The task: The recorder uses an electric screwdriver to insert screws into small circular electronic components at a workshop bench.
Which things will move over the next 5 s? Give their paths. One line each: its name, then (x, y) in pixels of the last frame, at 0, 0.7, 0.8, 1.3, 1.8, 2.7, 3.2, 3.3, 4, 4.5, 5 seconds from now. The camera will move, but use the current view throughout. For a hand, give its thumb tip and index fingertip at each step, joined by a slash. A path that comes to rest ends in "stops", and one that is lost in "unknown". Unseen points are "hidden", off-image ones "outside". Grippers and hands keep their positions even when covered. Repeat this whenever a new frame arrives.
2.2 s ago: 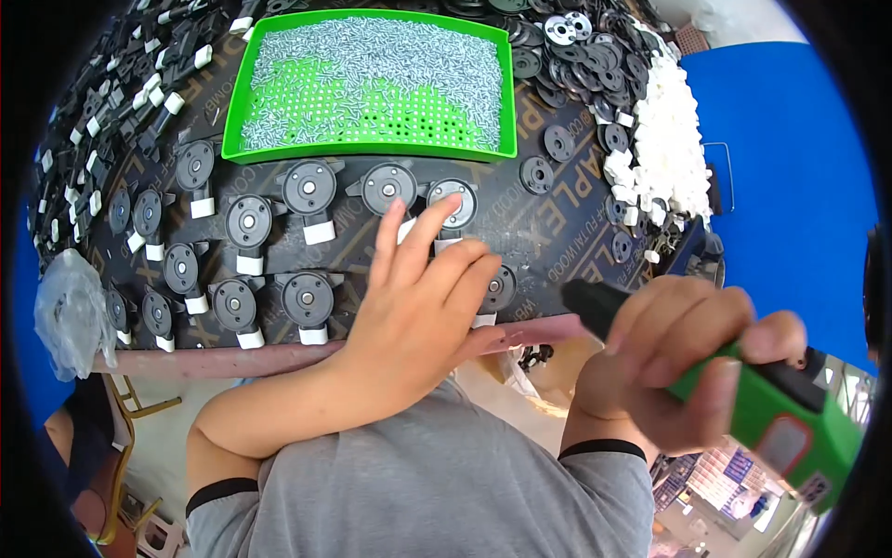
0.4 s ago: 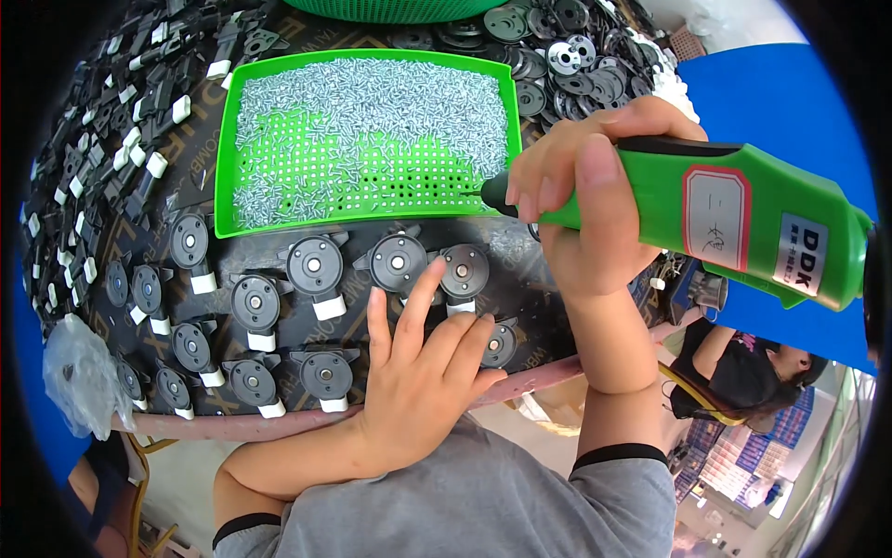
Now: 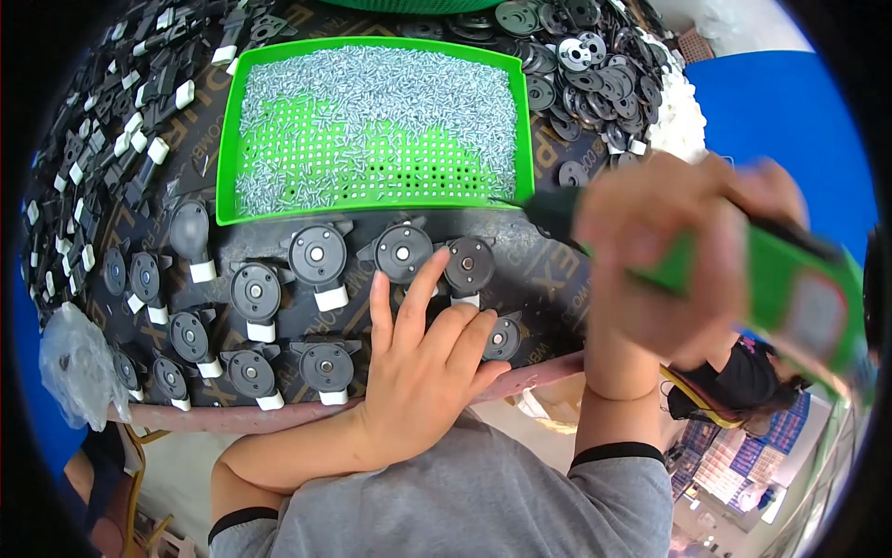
green electric screwdriver: (718, 265) (657, 486) (654, 484) (743, 421) (685, 206) (647, 489) (645, 484) (642, 486) (667, 479) stops
left hand: (497, 369)/(483, 317) (488, 360)/(485, 315) (489, 359)/(486, 314) (497, 367)/(489, 319) (496, 371)/(487, 320) (486, 362)/(504, 312) (486, 364)/(497, 311) (485, 367)/(494, 317) (485, 368)/(493, 363) (481, 371)/(494, 347) (490, 368)/(516, 315)
right hand: (675, 239)/(707, 175) (589, 481)/(642, 452) (573, 491)/(625, 459) (787, 451)/(811, 396) (612, 137)/(636, 98) (610, 495)/(653, 459) (607, 503)/(654, 474) (611, 515)/(662, 483) (690, 539)/(724, 503) (699, 552)/(731, 514) (693, 546)/(723, 510)

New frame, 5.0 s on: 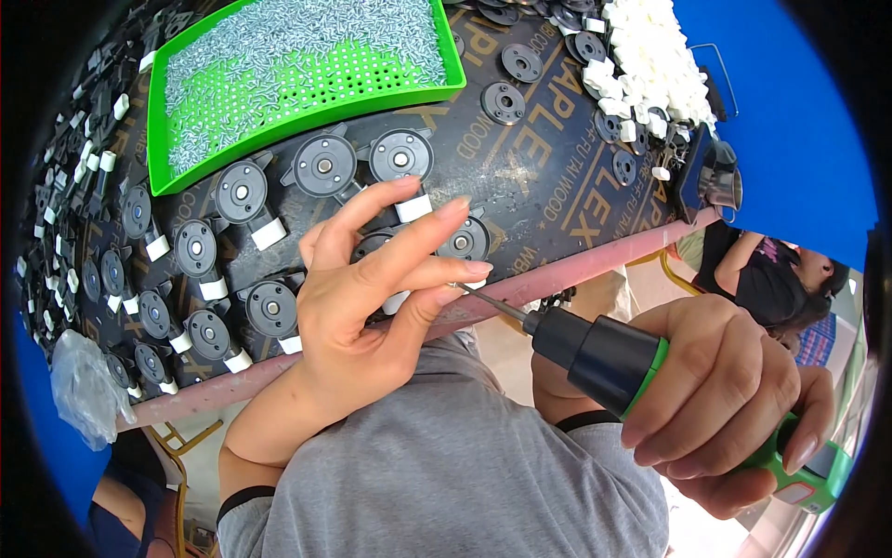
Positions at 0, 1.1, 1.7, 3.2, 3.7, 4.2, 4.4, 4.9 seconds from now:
green electric screwdriver: (697, 412) (659, 417) (750, 72) (519, 458) (489, 474) (680, 455) outside outside
round black component with white tab: (374, 251) hidden hidden (384, 258) (388, 257) (398, 260) stops
left hand: (451, 280)/(459, 203) (466, 275)/(456, 215) (453, 296)/(394, 217) (408, 290)/(368, 233) (408, 289)/(369, 232) (420, 299)/(379, 239) (425, 312)/(372, 240) (411, 305)/(373, 244)
right hand: (743, 509)/(784, 451) (559, 459)/(619, 396) unknown

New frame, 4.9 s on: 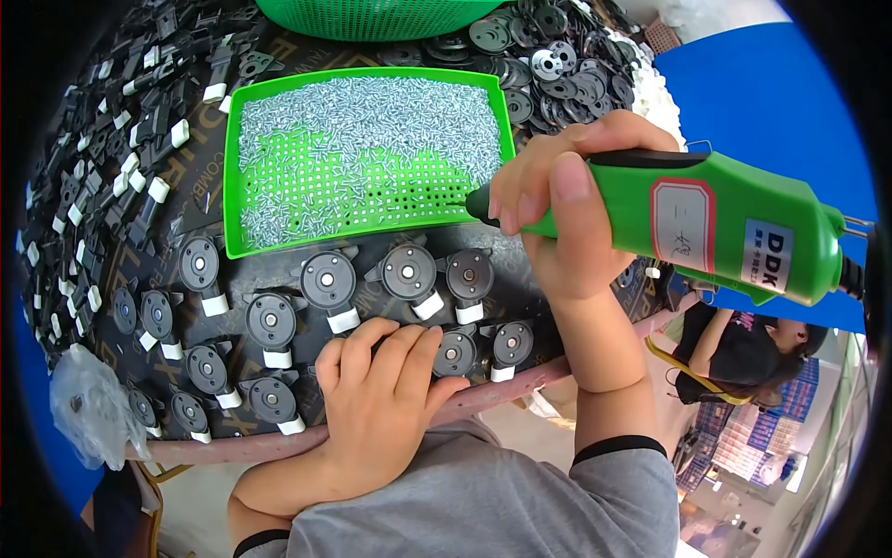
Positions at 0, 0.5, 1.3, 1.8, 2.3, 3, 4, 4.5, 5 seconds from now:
green electric screwdriver: (669, 212) (636, 508) (591, 506) (599, 503) (710, 277) (636, 171) outside (452, 556) (523, 550)
round black component with white tab: (329, 381) (329, 381) (329, 381) (329, 381) (349, 378) (379, 373) (368, 372) (369, 372) (370, 382)
left hand: (454, 386)/(430, 336) (453, 370)/(433, 323) (455, 372)/(435, 323) (456, 368)/(435, 321) (435, 392)/(392, 331) (403, 393)/(378, 348) (398, 390)/(359, 346) (401, 389)/(362, 344) (412, 403)/(370, 351)
right hand: (549, 157)/(584, 121) (614, 527)/(670, 498) (552, 517)/(603, 486) (530, 504)/(571, 473) (675, 199)/(694, 149) (540, 111)/(565, 84) outside/(470, 556) outside/(459, 514) outside

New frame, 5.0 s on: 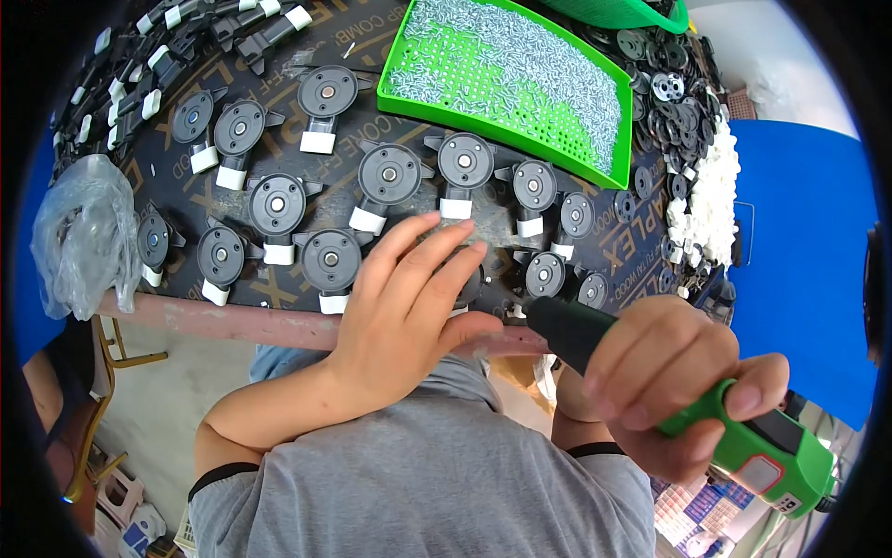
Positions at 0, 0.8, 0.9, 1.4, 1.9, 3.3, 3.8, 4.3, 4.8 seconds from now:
green electric screwdriver: (697, 407) (689, 438) (692, 429) (685, 387) (785, 230) (680, 369) (696, 339) (751, 201) (744, 188)
round black component with white tab: (460, 282) (462, 282) (462, 278) (458, 276) (494, 269) stops
left hand: (480, 323)/(477, 247) (478, 310)/(483, 264) (475, 305)/(472, 242) (471, 303)/(465, 240) (500, 304)/(501, 238) (493, 299)/(491, 234) (491, 297)/(488, 232) (489, 304)/(487, 237) (487, 303)/(488, 233)
right hand: (694, 460)/(742, 397) (688, 491)/(743, 443) (683, 463)/(740, 410) (537, 415)/(613, 358) (770, 182)/(786, 160) (630, 405)/(703, 349) (607, 380)/(668, 325) (741, 152)/(756, 149) (730, 139)/(742, 127)

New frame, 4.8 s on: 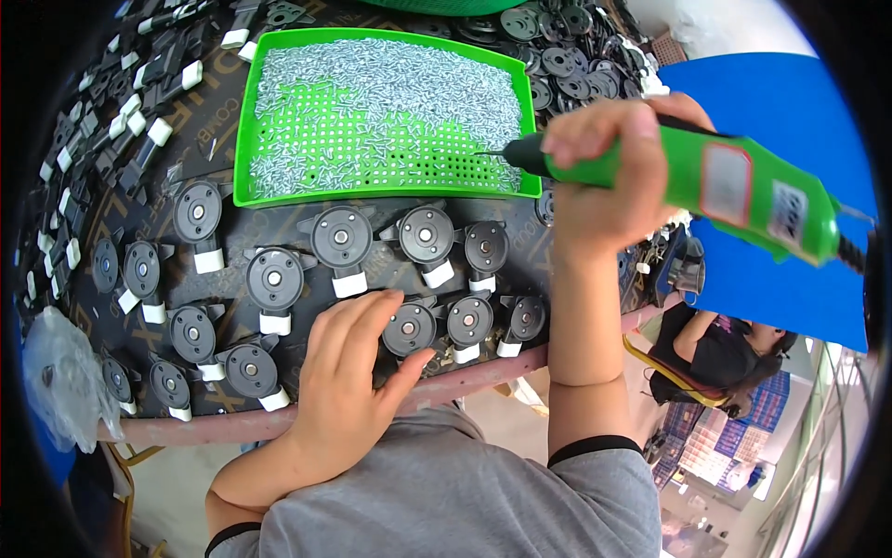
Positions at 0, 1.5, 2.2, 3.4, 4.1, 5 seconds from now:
green electric screwdriver: (676, 174) (735, 226) (659, 143) (490, 543) (659, 142) (480, 535)
round black component with white tab: (408, 328) (408, 328) (408, 328) (366, 346) (423, 320) (379, 337)
round black component with white tab: (251, 370) hidden (272, 362) hidden (373, 344) (374, 339)
left hand: (419, 357)/(394, 295) (274, 314)/(258, 246) (263, 400)/(235, 348) (381, 373)/(353, 317) (392, 376)/(354, 309) (388, 370)/(357, 311)
right hand: (647, 117)/(661, 94) (750, 147)/(755, 116) (607, 84)/(627, 63) (425, 529)/(458, 518) (611, 81)/(636, 59) outside/(501, 542)

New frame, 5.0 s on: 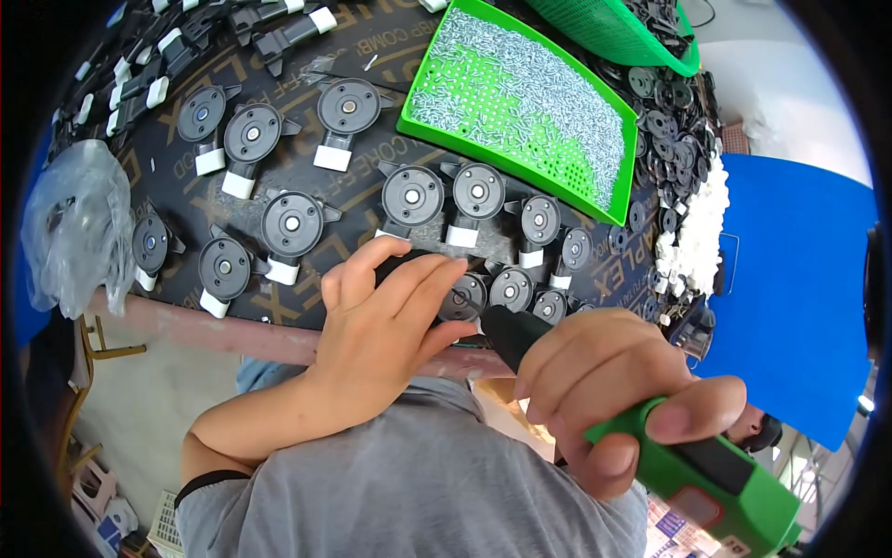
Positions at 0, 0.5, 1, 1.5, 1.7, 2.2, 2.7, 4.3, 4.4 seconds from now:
green electric screwdriver: (648, 432) (667, 410) (733, 211) (731, 206) (773, 289) (638, 471) (627, 469) (755, 330) (754, 358)
round black component with white tab: (464, 297) (488, 295) (514, 293) stops
round black component with white tab: (413, 197) (413, 197) (413, 197) (413, 197) (413, 197) (413, 197) (413, 197) (423, 260) (424, 259)
left hand: (455, 333)/(456, 266) (459, 325)/(458, 262) (456, 336)/(449, 265) (456, 337)/(450, 262) (460, 337)/(452, 260) (460, 331)/(465, 262) (457, 328)/(460, 262) (419, 293)/(415, 223) (418, 294)/(413, 225)
right hand: (588, 477)/(674, 427) (584, 412)/(651, 357) (723, 163)/(742, 152) (713, 157)/(733, 143) (795, 272)/(802, 240) (583, 499)/(658, 455) (539, 493)/(615, 466) (801, 313)/(812, 271) (805, 367)/(820, 317)

